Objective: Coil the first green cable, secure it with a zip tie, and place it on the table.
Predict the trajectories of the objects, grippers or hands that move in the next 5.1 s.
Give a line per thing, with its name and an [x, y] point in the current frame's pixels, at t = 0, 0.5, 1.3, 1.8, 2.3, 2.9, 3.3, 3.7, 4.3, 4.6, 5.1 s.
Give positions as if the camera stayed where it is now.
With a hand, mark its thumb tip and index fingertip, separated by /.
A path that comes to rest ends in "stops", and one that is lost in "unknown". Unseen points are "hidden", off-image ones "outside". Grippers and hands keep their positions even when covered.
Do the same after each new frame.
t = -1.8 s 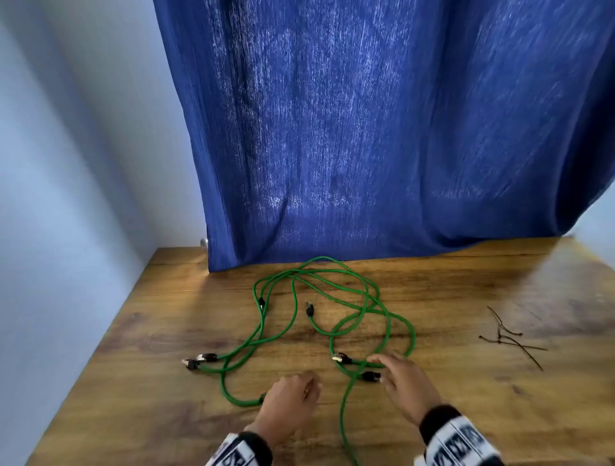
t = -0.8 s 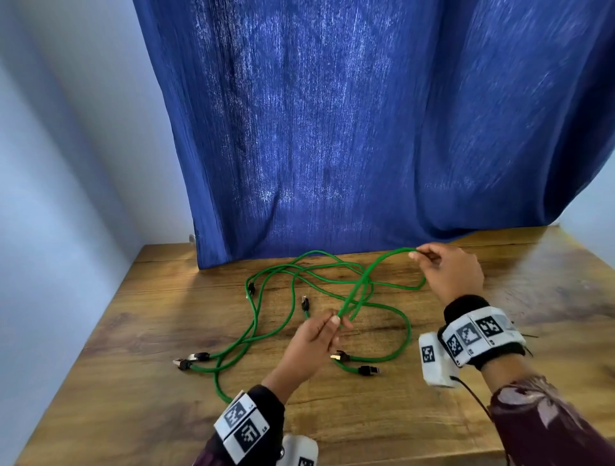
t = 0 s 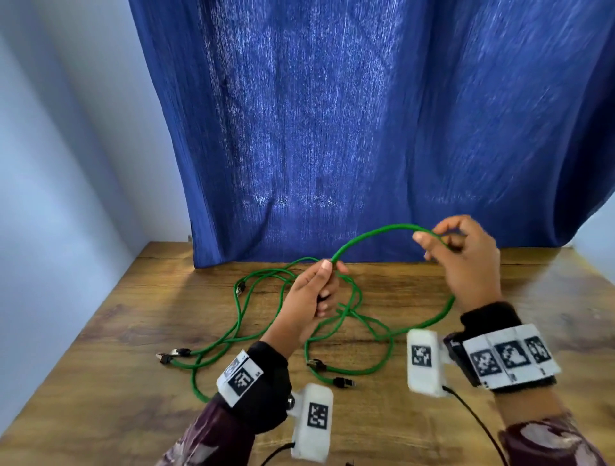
green ethernet cable: [384, 230] [364, 316] [360, 333] [375, 299] [391, 305] [365, 269] [345, 261] [340, 259] [355, 292] [366, 271] [350, 245]
left hand: [327, 261]/[344, 271] [333, 265]/[358, 256] [333, 250]/[352, 239] [345, 270]/[375, 276] [384, 276]/[407, 311] [315, 245]/[333, 254] [298, 233]/[306, 236] [274, 223]/[290, 228] [336, 245]/[347, 264] [351, 254]/[366, 276] [314, 216]/[326, 231]
right hand: [414, 233]/[438, 234] [368, 341]/[361, 319] [395, 353]/[380, 344] [419, 292]/[415, 288] [390, 286]/[397, 280] [424, 308]/[426, 311] [378, 348]/[376, 310] [406, 348]/[393, 334] [389, 299]/[371, 293] [392, 251]/[386, 247] [400, 272]/[390, 258]

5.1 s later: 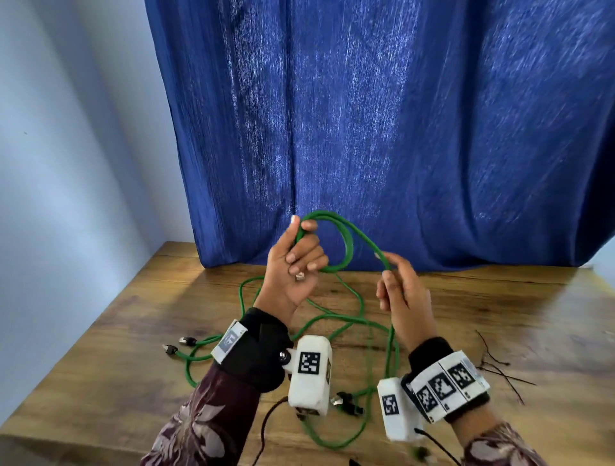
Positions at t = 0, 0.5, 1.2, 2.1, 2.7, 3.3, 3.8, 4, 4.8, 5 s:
green ethernet cable: [341, 245] [317, 251] [350, 287] [334, 255] [340, 257] [350, 266] [361, 266] [360, 280] [360, 299] [360, 320]
left hand: [303, 213]/[313, 226] [281, 218]/[299, 220] [353, 258]/[359, 286] [302, 229]/[315, 241] [311, 234]/[325, 254] [323, 239]/[331, 261] [338, 261]/[356, 263] [344, 263]/[365, 268] [343, 262]/[346, 285] [357, 286]/[355, 303]
right hand: [387, 271]/[378, 257] [364, 318]/[344, 296] [354, 277]/[354, 270] [382, 314]/[368, 277] [356, 310]/[353, 294] [358, 276]/[356, 267] [382, 267]/[402, 282] [383, 273]/[398, 285] [409, 251]/[403, 254] [441, 244]/[435, 251]

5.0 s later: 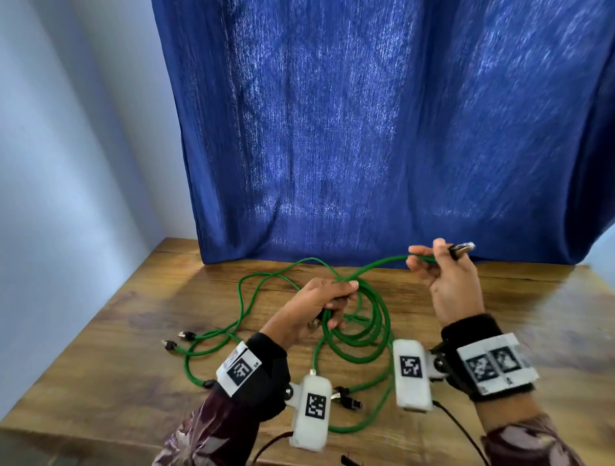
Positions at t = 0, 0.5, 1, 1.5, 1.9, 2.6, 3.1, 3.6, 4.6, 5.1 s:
green ethernet cable: [357, 315] [354, 280] [341, 268] [343, 277] [357, 277] [357, 280] [372, 292] [374, 294] [373, 301] [360, 313]
left hand: [355, 282]/[353, 298] [328, 254]/[336, 268] [312, 246]/[324, 259] [325, 253]/[341, 256] [336, 261]/[352, 263] [336, 265]/[355, 263] [355, 281]/[370, 291] [353, 279]/[376, 295] [352, 279]/[360, 292] [349, 276]/[364, 273]
right hand: [439, 240]/[432, 247] [412, 276]/[416, 273] [378, 297]/[382, 281] [364, 305]/[367, 292] [369, 294]/[364, 283] [366, 300]/[354, 287] [369, 298]/[403, 281] [369, 310]/[371, 304] [388, 279]/[373, 261] [367, 283]/[351, 274]

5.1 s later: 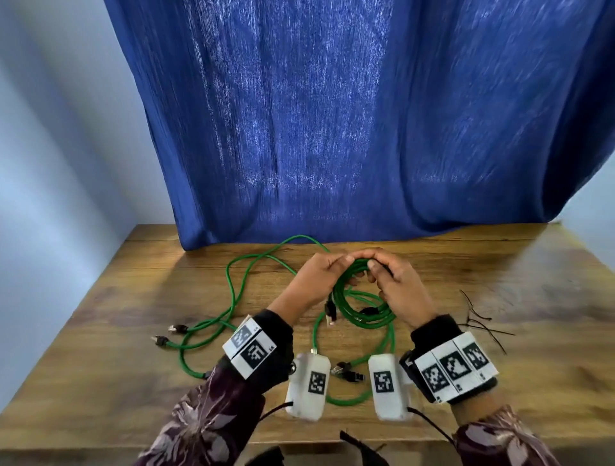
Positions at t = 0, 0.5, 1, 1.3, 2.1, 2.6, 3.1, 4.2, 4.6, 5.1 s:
green ethernet cable: [363, 294] [375, 303] [422, 315] [432, 299] [422, 294] [427, 280] [438, 268] [447, 270] [448, 271] [437, 271]
black zip tie: [491, 330] [491, 330] [491, 330] hidden hidden [477, 282] [435, 268] [439, 261] [457, 262] [437, 261]
left hand: [349, 257]/[363, 253] [359, 277]/[375, 273] [403, 293]/[412, 295] [415, 282]/[420, 283] [408, 281]/[411, 280] [410, 269]/[413, 266] [421, 262]/[428, 253] [431, 258]/[435, 242] [437, 258]/[425, 240] [420, 256]/[427, 245]
right hand: [368, 263]/[351, 256] [383, 273]/[381, 273] [427, 284]/[422, 281] [469, 286]/[461, 285] [483, 322]/[480, 325] [474, 284]/[467, 280] [436, 268]/[434, 269] [437, 261]/[440, 261] [446, 259]/[472, 267] [431, 267]/[438, 259]

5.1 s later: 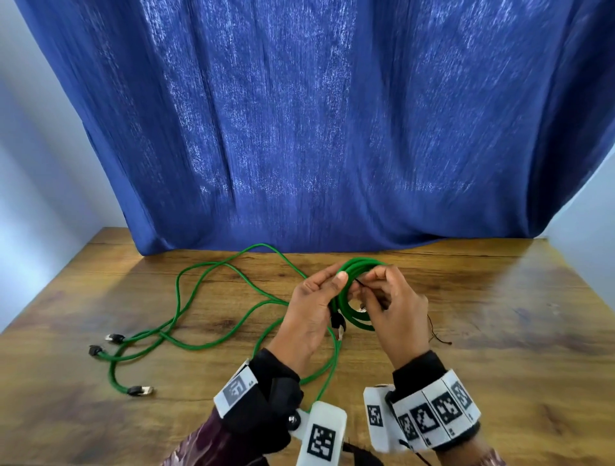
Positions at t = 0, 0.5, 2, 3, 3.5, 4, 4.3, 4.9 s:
green ethernet cable: [362, 293] [358, 293] [360, 289] [361, 301] [361, 311] [362, 318] [361, 322] [362, 331]
black zip tie: [360, 282] [348, 283] [338, 267] [351, 259] [348, 262] [348, 267] [349, 271] [352, 275]
left hand: [346, 276]/[353, 264] [335, 278]/[336, 255] [337, 273]/[342, 260] [347, 265]/[353, 262] [344, 265]/[352, 264] [345, 271]/[352, 268] [345, 274]/[352, 273] [349, 276]/[356, 273]
right hand: [359, 288]/[364, 280] [345, 291]/[352, 297] [355, 277]/[354, 281] [355, 265]/[360, 264] [363, 268]/[357, 262] [362, 272]/[356, 267] [361, 274]/[355, 270] [365, 276]/[358, 273]

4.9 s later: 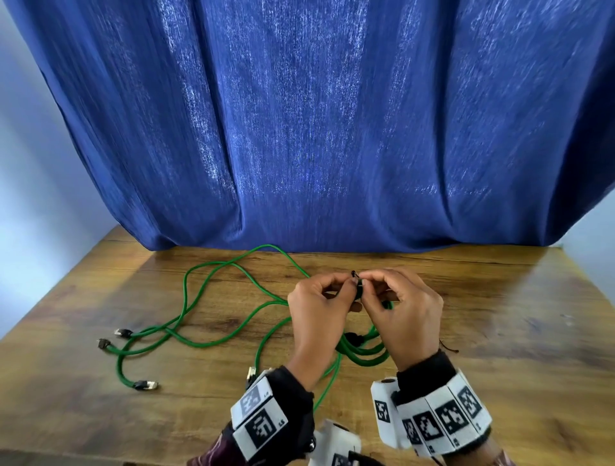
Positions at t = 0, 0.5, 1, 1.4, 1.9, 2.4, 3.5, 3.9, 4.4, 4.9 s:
black zip tie: [356, 278] [354, 279] [354, 280] [358, 282] [360, 283] [354, 279] [355, 284] [356, 286] [358, 289] [360, 290]
left hand: [353, 279]/[359, 275] [352, 280]/[360, 280] [353, 282]/[362, 285] [359, 281]/[364, 280] [352, 281]/[360, 280] [349, 277]/[349, 276] [351, 283]/[355, 284] [350, 285]/[355, 289] [354, 288]/[360, 290] [358, 290]/[363, 289]
right hand: [368, 279]/[361, 275] [363, 279]/[363, 276] [364, 279]/[360, 280] [366, 280]/[363, 283] [366, 281]/[367, 269] [361, 279]/[364, 278] [363, 287]/[365, 285] [363, 291]/[365, 292] [363, 289]/[364, 289] [361, 289]/[353, 281]

